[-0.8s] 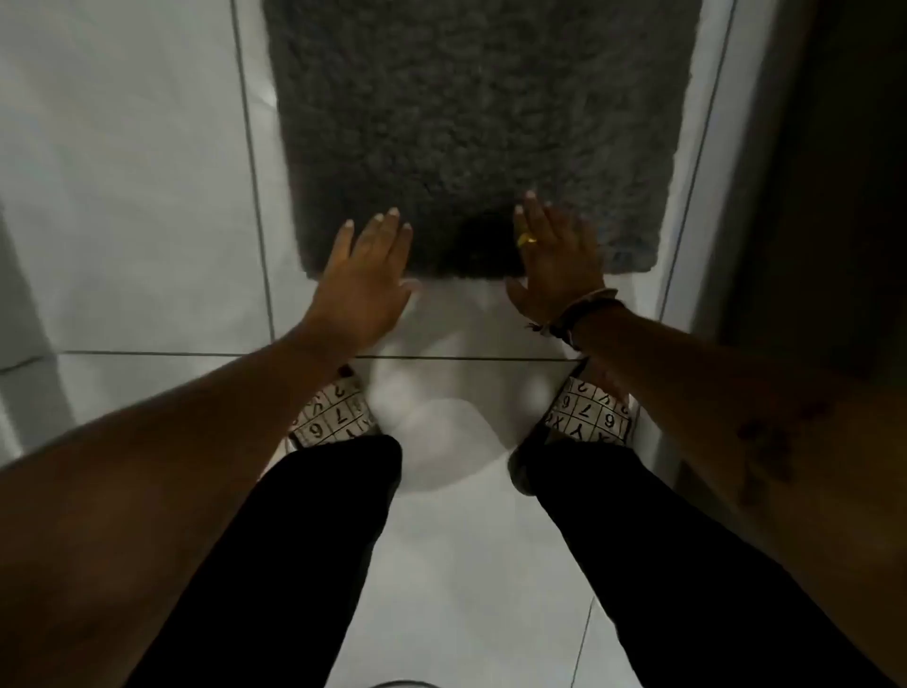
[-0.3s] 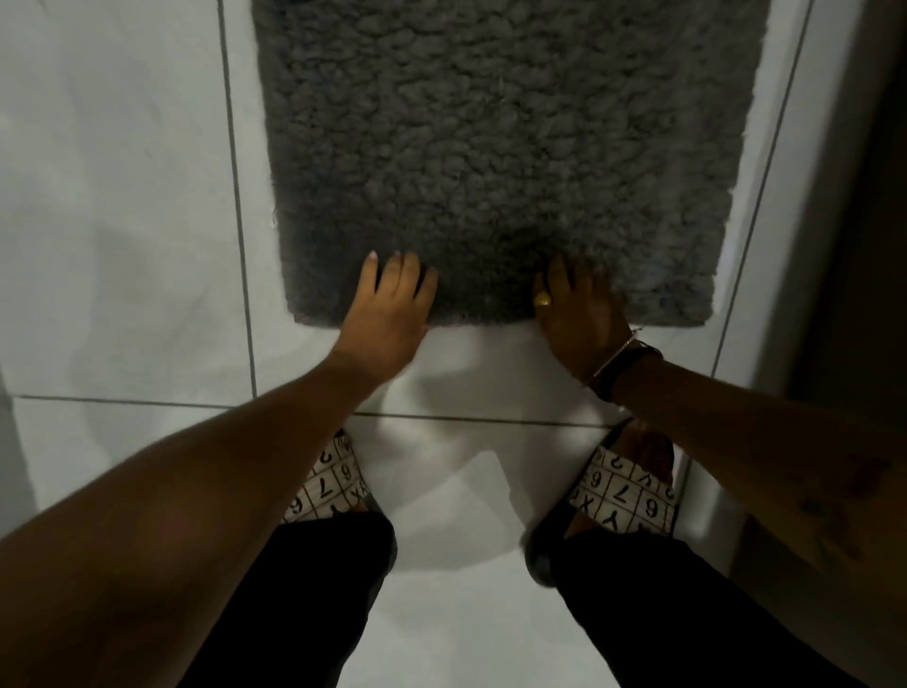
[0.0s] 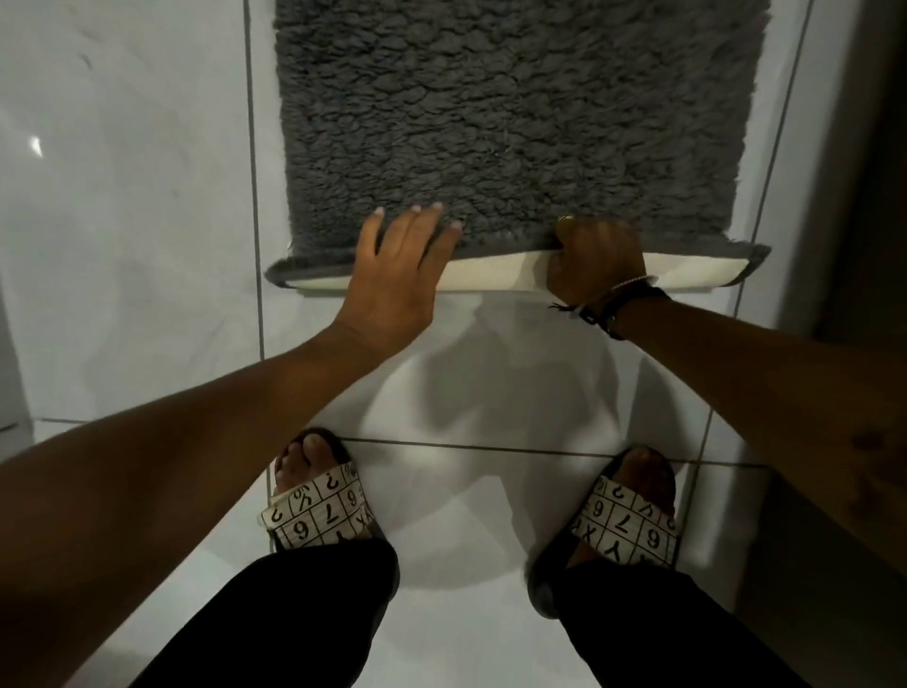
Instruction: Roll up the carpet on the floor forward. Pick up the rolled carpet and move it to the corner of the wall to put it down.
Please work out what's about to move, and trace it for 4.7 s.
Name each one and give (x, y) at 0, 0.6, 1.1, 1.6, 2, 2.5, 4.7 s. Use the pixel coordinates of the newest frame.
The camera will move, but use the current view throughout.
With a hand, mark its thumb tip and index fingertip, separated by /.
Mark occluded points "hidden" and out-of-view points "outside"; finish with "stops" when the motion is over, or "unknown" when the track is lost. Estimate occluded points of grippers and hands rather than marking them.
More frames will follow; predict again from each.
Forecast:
gray shaggy carpet with cream backing: (517, 156) (524, 86) outside outside outside outside hidden
left hand: (421, 264)/(441, 227) (468, 244)/(475, 185) (480, 163)/(467, 101) (486, 34)/outside outside outside unknown
right hand: (565, 258)/(566, 253) (495, 273)/(511, 187) (529, 111)/(578, 41) (533, 73)/outside outside outside unknown

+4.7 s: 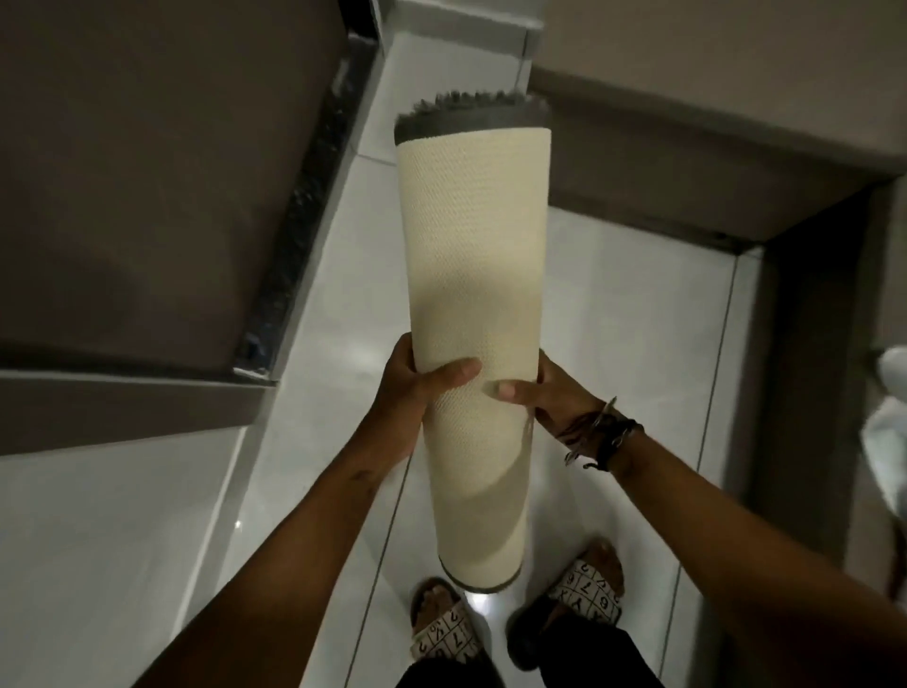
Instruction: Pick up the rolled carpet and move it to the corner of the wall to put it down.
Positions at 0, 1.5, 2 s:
gray shaggy carpet with cream backing: (476, 326) outside outside
left hand: (471, 366)/(450, 321) outside outside
right hand: (465, 364)/(460, 323) outside outside

